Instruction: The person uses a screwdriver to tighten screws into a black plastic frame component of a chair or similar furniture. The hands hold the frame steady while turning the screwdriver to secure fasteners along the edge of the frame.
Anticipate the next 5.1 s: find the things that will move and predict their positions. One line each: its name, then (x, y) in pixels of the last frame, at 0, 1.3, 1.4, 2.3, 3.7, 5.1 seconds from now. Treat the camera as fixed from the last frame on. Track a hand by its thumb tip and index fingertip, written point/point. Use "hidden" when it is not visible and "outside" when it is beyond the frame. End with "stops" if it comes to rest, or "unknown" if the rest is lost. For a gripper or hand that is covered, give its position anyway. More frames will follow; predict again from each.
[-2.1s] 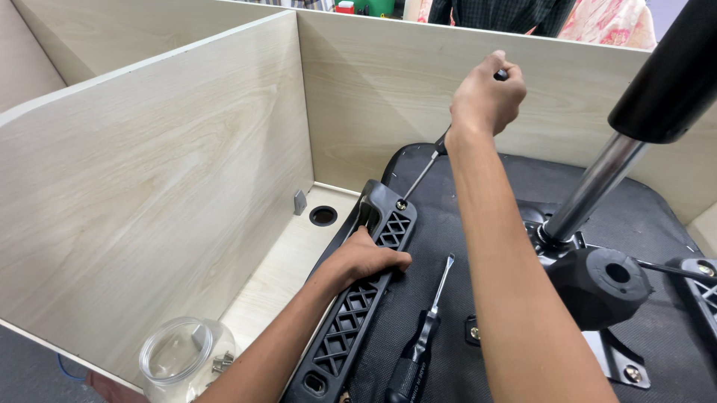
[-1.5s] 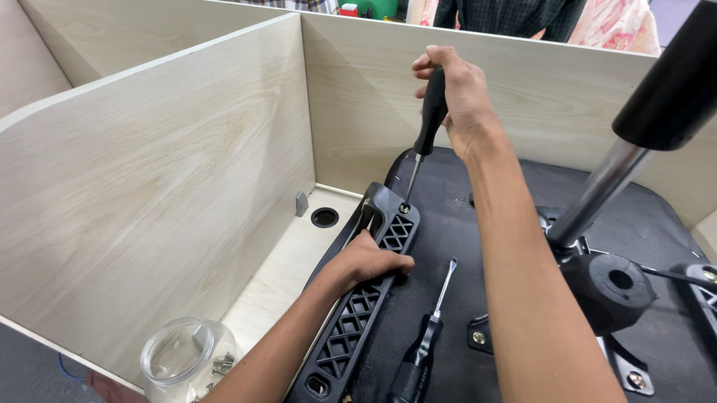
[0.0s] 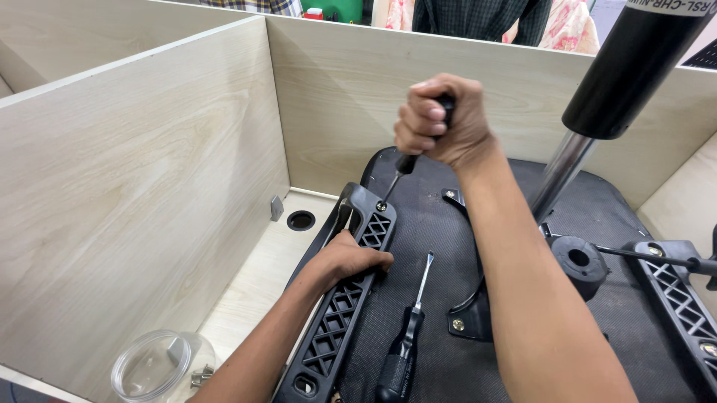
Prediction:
large black-handled screwdriver: (412, 154) (432, 142) (434, 146) (422, 145) (372, 144) (433, 160)
left hand: (388, 264)/(361, 253) (391, 257)/(366, 251) (392, 257)/(365, 248) (388, 259)/(367, 251) (389, 258)/(363, 248) (381, 249)/(387, 259)
right hand: (426, 74)/(444, 104) (462, 71)/(457, 89) (472, 73)/(461, 91) (443, 68)/(452, 99) (348, 75)/(346, 108) (447, 171)/(444, 156)

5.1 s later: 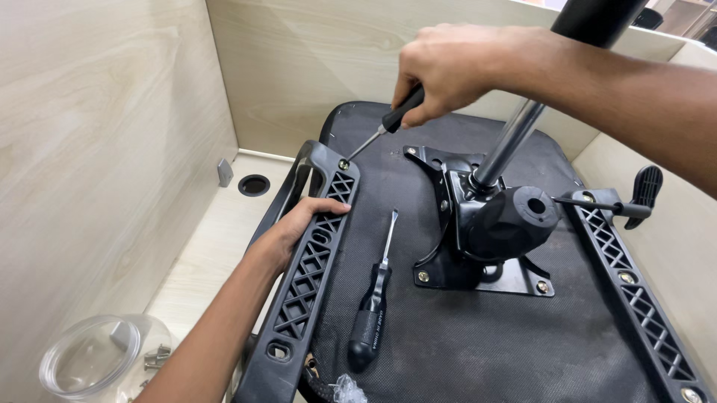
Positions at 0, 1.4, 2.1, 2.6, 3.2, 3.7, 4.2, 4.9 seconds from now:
large black-handled screwdriver: (399, 115) (393, 103) (374, 90) (349, 91) (375, 95) (364, 83) (384, 80) (359, 83)
left hand: (345, 213)/(351, 222) (351, 228)/(302, 144) (345, 223)/(301, 142) (350, 221)/(299, 142) (354, 219)/(319, 212) (351, 219)/(319, 207) (349, 220)/(319, 206) (352, 211)/(320, 201)
right hand: (414, 127)/(410, 111) (446, 4)/(419, 38) (397, 6)/(394, 33) (341, 20)/(360, 56) (414, 1)/(388, 35) outside/(357, 15) outside/(406, 7) outside/(359, 4)

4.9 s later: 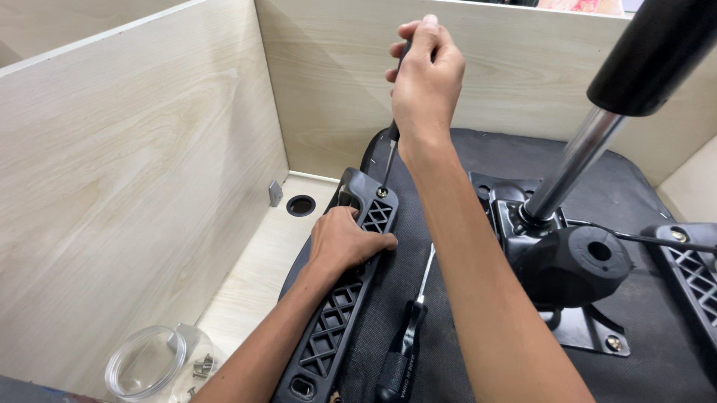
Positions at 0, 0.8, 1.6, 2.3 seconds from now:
large black-handled screwdriver: (397, 121) (420, 117) (532, 203) (519, 210)
left hand: (391, 245)/(360, 232) (388, 243)/(352, 224) (404, 210)/(410, 205) (370, 217)/(350, 222)
right hand: (431, 21)/(396, 44) (448, 22)/(453, 57) (678, 153)/(657, 178) (666, 166)/(657, 185)

